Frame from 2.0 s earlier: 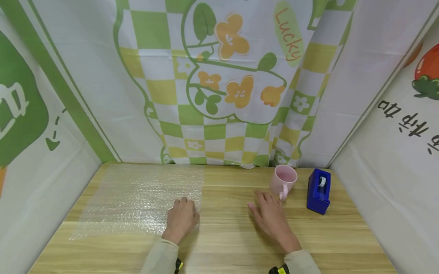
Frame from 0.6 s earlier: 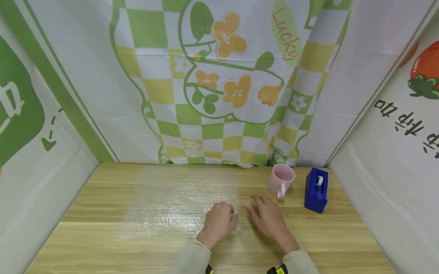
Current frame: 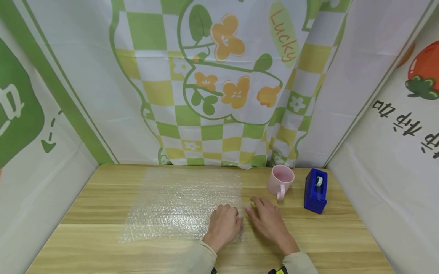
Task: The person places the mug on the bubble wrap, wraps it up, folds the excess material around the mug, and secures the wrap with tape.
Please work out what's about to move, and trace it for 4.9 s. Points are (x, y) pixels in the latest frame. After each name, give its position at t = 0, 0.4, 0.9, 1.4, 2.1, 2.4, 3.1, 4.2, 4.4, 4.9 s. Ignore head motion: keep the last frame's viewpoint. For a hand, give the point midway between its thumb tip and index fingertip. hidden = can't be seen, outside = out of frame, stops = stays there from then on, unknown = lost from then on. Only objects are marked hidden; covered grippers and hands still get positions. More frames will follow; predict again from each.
clear bubble wrap sheet: (188, 202) (188, 202) (188, 202) (188, 202) (195, 201) (203, 201) (216, 204) stops
left hand: (232, 217) (223, 214) (206, 210) (197, 209) (185, 203) (184, 203) (183, 204) (185, 206) (186, 209) (187, 216)
right hand: (242, 201) (239, 207) (231, 212) (229, 213) (238, 208) (247, 208) (260, 212) (261, 215) (266, 209) (273, 200)

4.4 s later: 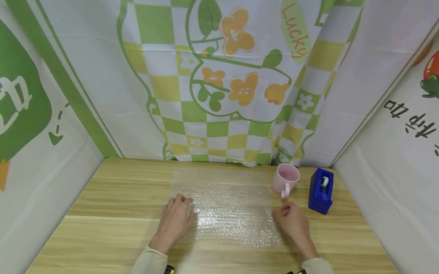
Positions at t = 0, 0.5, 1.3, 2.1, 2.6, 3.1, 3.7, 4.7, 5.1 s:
pink mug: (286, 179) (286, 179) (286, 179) (286, 179) (285, 179) (286, 178) (284, 178) (268, 178) (255, 181)
left hand: (190, 205) (191, 213) stops
right hand: (270, 208) (278, 199) (277, 191) (277, 186) (277, 185) (277, 185) (278, 184) (264, 188) (252, 192)

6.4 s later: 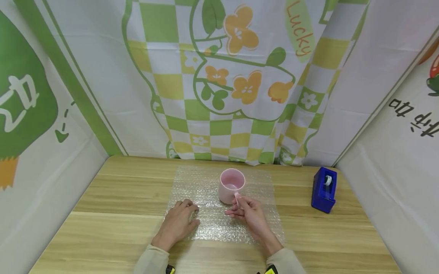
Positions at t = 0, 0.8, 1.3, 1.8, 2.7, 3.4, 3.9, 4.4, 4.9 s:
right hand: (228, 198) (220, 203) (220, 203) (219, 203) (216, 203) (215, 202) (217, 202) (218, 204) (234, 209)

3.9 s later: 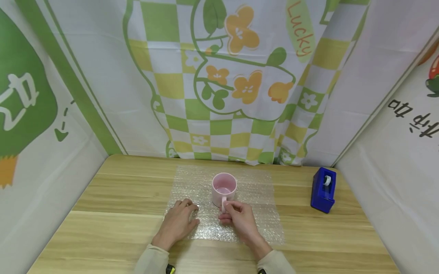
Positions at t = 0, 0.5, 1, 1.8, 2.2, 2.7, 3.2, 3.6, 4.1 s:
right hand: (217, 202) (218, 203) (234, 208) (253, 227) (257, 233) (259, 229) (266, 213) (265, 211) (258, 201)

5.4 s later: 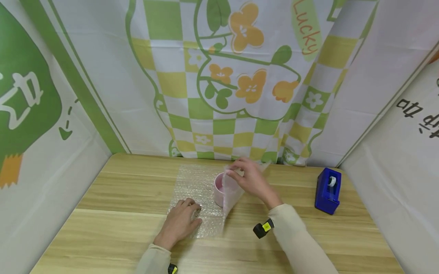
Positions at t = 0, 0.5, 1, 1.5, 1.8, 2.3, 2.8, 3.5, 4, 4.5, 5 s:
right hand: (221, 171) (214, 171) (210, 172) (209, 173) (210, 172) (208, 174) (209, 179) (208, 181) stops

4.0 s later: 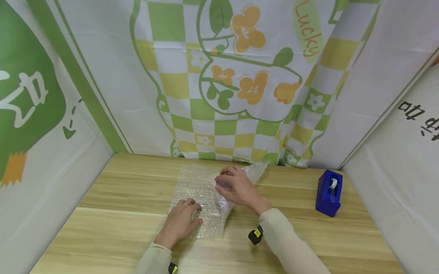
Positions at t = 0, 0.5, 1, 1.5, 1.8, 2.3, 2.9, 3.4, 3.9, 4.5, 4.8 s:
left hand: (196, 212) (196, 212) (196, 212) (194, 203) (184, 191) (176, 179) (178, 177) (183, 176) (184, 175) (187, 173) (188, 174)

